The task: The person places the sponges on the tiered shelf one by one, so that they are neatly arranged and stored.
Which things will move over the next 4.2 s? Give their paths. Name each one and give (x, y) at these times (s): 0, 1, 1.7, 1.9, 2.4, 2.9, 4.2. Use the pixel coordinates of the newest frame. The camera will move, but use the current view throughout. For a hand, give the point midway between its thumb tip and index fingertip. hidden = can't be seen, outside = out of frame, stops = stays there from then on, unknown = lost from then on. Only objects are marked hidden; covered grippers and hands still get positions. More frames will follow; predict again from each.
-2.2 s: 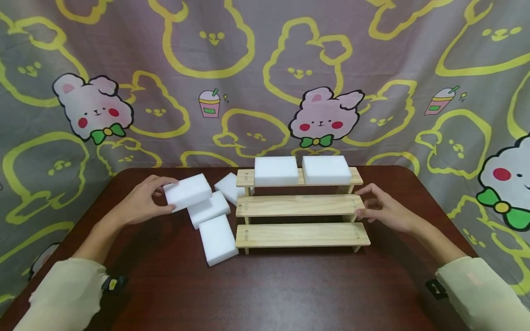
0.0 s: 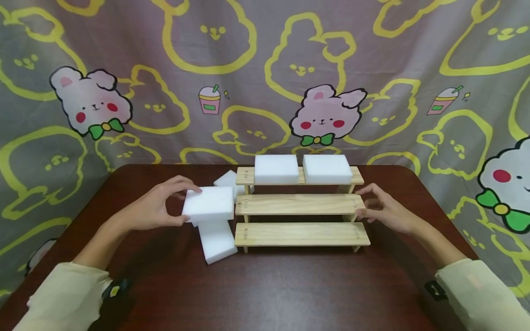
white rectangular sponge: (209, 203) (219, 204) (235, 208) (240, 207) (252, 207) (263, 206) (274, 205)
left hand: (195, 208) (205, 209) (220, 212) (225, 212) (236, 210) (246, 209) (257, 209)

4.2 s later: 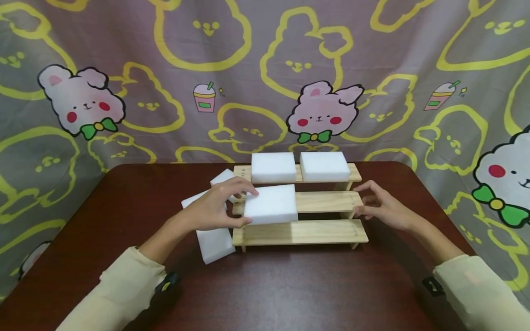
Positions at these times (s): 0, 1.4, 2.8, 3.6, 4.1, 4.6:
white rectangular sponge: (271, 204) (297, 207) (314, 205) (317, 204) (324, 200) (326, 199)
left hand: (254, 209) (280, 211) (298, 211) (301, 208) (308, 205) (311, 204)

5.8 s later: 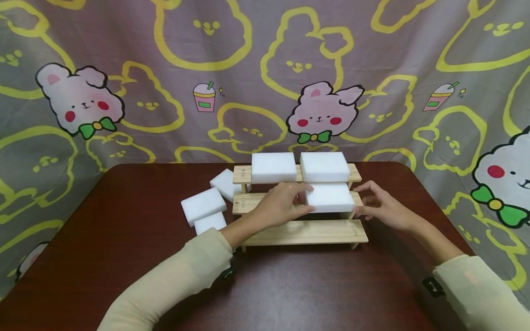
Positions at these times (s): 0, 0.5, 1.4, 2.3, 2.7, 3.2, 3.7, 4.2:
left hand: (314, 200) (311, 201) (250, 201) (201, 207) (195, 213) (193, 212) (191, 212) (187, 208)

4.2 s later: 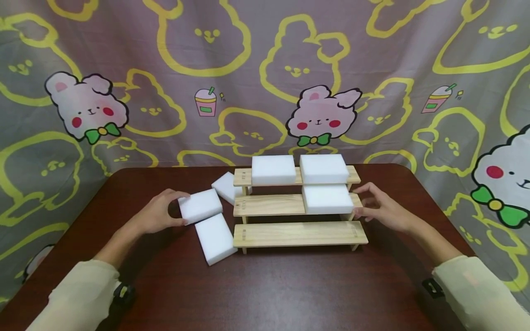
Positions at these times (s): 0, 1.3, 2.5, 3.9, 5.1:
white rectangular sponge: (200, 206) (199, 198) (206, 202) (248, 210) (264, 208)
left hand: (188, 210) (184, 202) (190, 205) (231, 211) (248, 214)

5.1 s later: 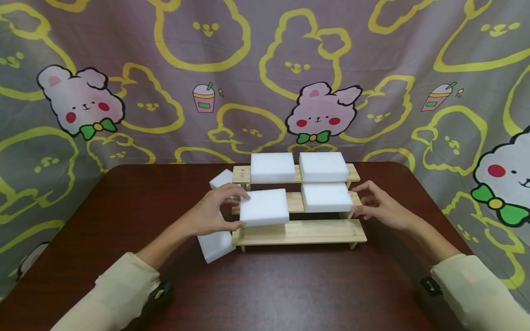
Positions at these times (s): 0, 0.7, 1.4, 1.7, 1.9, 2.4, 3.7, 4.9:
white rectangular sponge: (264, 207) (268, 205) (272, 203) (271, 203) (270, 202) (273, 200) stops
left hand: (246, 212) (251, 210) (254, 208) (254, 208) (254, 207) (256, 205) (257, 204) (212, 214)

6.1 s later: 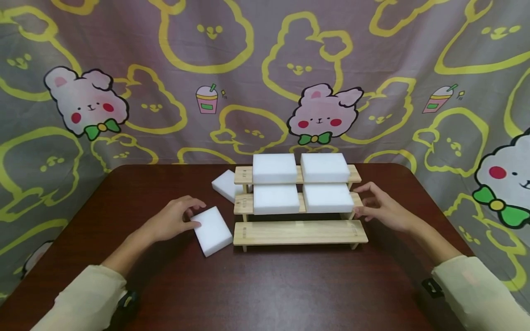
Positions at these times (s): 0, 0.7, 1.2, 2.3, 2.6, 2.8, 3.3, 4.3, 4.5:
white rectangular sponge: (211, 231) (207, 221) (207, 222) (202, 222) (202, 223) (201, 223) (204, 228) (219, 234) (223, 234)
left hand: (203, 217) (202, 212) (202, 222) (196, 224) (194, 224) (193, 224) (197, 228) (213, 232) (216, 233)

